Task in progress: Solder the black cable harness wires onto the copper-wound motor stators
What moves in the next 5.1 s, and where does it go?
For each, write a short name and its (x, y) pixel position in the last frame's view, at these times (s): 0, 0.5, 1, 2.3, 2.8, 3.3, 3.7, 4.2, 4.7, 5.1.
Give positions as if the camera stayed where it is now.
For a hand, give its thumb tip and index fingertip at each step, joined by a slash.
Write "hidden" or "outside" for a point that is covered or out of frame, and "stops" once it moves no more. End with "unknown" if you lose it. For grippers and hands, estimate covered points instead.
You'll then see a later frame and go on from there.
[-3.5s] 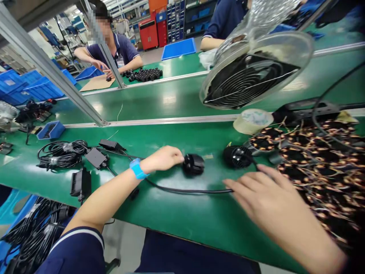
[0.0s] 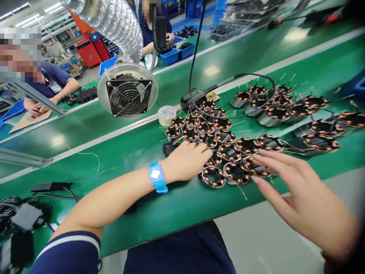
black cable harness with round cap: (170, 149) (170, 149) (170, 149) (170, 149) (171, 181) (150, 185) stops
copper-wound motor stator: (322, 127) (322, 127) (322, 127) (345, 124) (218, 145) (138, 159) stops
copper-wound motor stator: (319, 143) (319, 143) (319, 143) (331, 143) (227, 154) (153, 161) (152, 157) stops
gray soldering iron: (208, 90) (208, 90) (208, 90) (208, 90) (208, 90) (208, 90) (208, 90) (196, 115) (184, 138) (175, 155)
thin silver solder wire: (94, 156) (94, 156) (94, 156) (94, 156) (94, 156) (90, 150) (98, 148) (72, 168) (86, 140) (83, 142)
left hand: (205, 164)/(210, 155) (205, 174)/(213, 176) (205, 173)/(209, 176) (139, 165)/(142, 159) (141, 210)/(148, 207) (106, 174)/(106, 175) (115, 165)/(116, 174) (113, 161)/(113, 169) (130, 150)/(127, 154) (127, 152)/(126, 156)
right hand: (258, 176)/(251, 157) (269, 177)/(263, 164) (260, 185)/(260, 167) (334, 139)/(340, 137) unknown

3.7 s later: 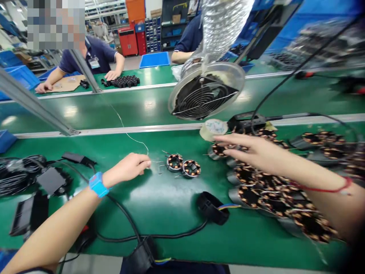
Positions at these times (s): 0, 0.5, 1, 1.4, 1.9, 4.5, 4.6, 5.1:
black cable harness with round cap: (141, 257) (141, 257) (141, 257) (141, 257) (141, 257) outside (139, 218) (155, 188)
copper-wound motor stator: (175, 162) (175, 162) (175, 162) (175, 162) (176, 160) (193, 170) (194, 170) hidden
copper-wound motor stator: (191, 168) (191, 168) (191, 168) (192, 165) (203, 154) stops
gray soldering iron: (265, 118) (241, 139) (219, 158) (202, 172) (190, 170) (219, 170) (217, 169) (191, 176)
thin silver solder wire: (130, 137) (107, 149) (125, 125) (122, 127) (131, 120) (96, 154) stops
left hand: (150, 163)/(146, 172) (152, 158)/(150, 167) (166, 152)/(164, 155) (163, 152)/(162, 157) (174, 148)/(173, 153) (120, 251)/(118, 255) (120, 215)/(129, 205) (145, 184)/(150, 185)

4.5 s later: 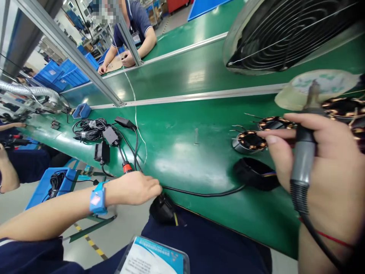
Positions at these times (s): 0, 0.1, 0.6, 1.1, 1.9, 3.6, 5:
black cable harness with round cap: (163, 209) (172, 168) (191, 151) (190, 162) (204, 159) (212, 142) (212, 141)
copper-wound motor stator: (250, 142) (251, 141) hidden hidden hidden (251, 134) (251, 134)
gray soldering iron: (304, 152) (305, 151) (249, 147) (235, 151) (265, 148) hidden (299, 144)
thin silver solder wire: (136, 126) (136, 126) (136, 126) (135, 114) (176, 99) (179, 96) (178, 95)
left hand: (154, 189)/(153, 192) (156, 163)/(164, 159) (180, 147)/(186, 150) (173, 124)/(171, 128) (224, 143)/(217, 151) (231, 128)/(230, 132) (231, 127)/(229, 131)
right hand: (265, 137)/(283, 112) (270, 136)/(283, 112) (219, 142)/(233, 116) (199, 144)/(216, 125) (227, 142)/(246, 125) unknown

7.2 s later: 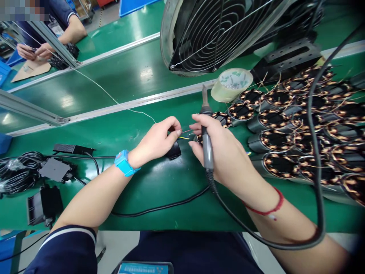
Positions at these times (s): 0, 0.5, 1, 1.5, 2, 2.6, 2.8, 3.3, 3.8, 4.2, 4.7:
black cable harness with round cap: (173, 151) (173, 154) (173, 158) stops
copper-wound motor stator: (199, 138) (200, 139) (202, 140) (200, 141) (207, 139) (207, 139) (207, 139) (207, 139) (207, 139) (206, 141) (195, 146)
gray soldering iron: (207, 139) (205, 139) (215, 140) (230, 142) (258, 170) (246, 167) (246, 168) (254, 173) (264, 171) (228, 146) (206, 146)
thin silver solder wire: (119, 104) (124, 100) (116, 111) (120, 110) (125, 111) (126, 115) (126, 116) (126, 115) (127, 116) (122, 114) (118, 112)
left hand: (180, 131)/(180, 133) (184, 138)/(184, 140) (186, 142)/(185, 146) stops
right hand: (196, 142)/(191, 119) (192, 137)/(186, 119) (192, 142)/(194, 116) (204, 136)/(207, 114) (235, 162)/(230, 150) (229, 162)/(222, 150) (228, 162)/(221, 151) (229, 163)/(221, 157) (233, 159)/(230, 145) (210, 141)/(204, 121) (191, 147)/(187, 126)

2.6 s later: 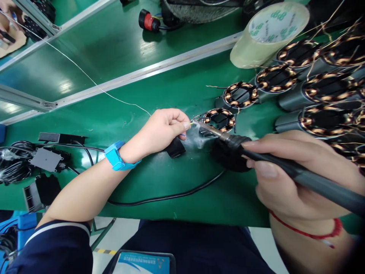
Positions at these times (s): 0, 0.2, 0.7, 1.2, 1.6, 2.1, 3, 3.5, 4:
black cable harness with round cap: (175, 148) (175, 148) (175, 147) (175, 147) (175, 147) (175, 148) (180, 157) (175, 157) (172, 156)
copper-wound motor stator: (217, 122) (217, 122) (217, 122) (217, 122) (216, 124) (201, 132) (205, 128) (208, 126) (210, 124)
gray soldering iron: (282, 165) (283, 166) (298, 176) (324, 176) (253, 131) (218, 132) (226, 137) (231, 138) (243, 143)
thin silver solder wire: (107, 94) (107, 94) (106, 94) (107, 93) (99, 91) (96, 90) (97, 89) (81, 87) (94, 85)
left hand: (189, 125)/(189, 131) (188, 125)/(189, 130) (189, 124)/(188, 129) (191, 124)/(188, 130) (190, 123)/(188, 129) (188, 124)/(187, 130) (192, 136)/(185, 131) (201, 144)/(190, 133) (191, 136)/(193, 141)
right hand: (250, 154)/(243, 139) (250, 155)/(241, 140) (252, 156)/(241, 149) (260, 151)/(263, 131) (223, 124)/(217, 93) (195, 134)/(190, 103) (200, 140)/(207, 100) (199, 139)/(203, 103) (212, 134)/(219, 99)

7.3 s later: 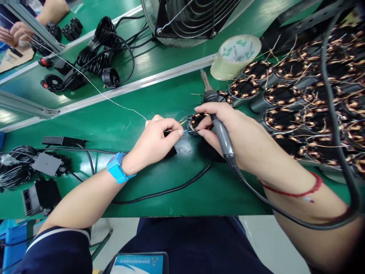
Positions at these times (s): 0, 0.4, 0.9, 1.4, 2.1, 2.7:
black cable harness with round cap: (170, 152) (170, 150) (168, 148) (165, 143) (164, 142) (162, 138)
copper-wound motor stator: (198, 123) (194, 124) (193, 123) (192, 125) (193, 131) (191, 129)
gray soldering iron: (218, 126) (207, 125) (210, 120) (199, 116) (202, 120) (205, 117)
thin silver solder wire: (106, 97) (105, 95) (102, 97) (99, 99) (104, 89) (104, 90)
left hand: (180, 131)/(181, 138) (181, 129)/(182, 136) (178, 128)/(179, 134) (170, 118)/(170, 124) (176, 122)/(174, 129) (166, 120)/(166, 124)
right hand: (203, 130)/(193, 114) (194, 132)/(184, 116) (192, 130)/(186, 108) (194, 118)/(181, 109) (185, 122)/(176, 111) (189, 126)/(181, 106)

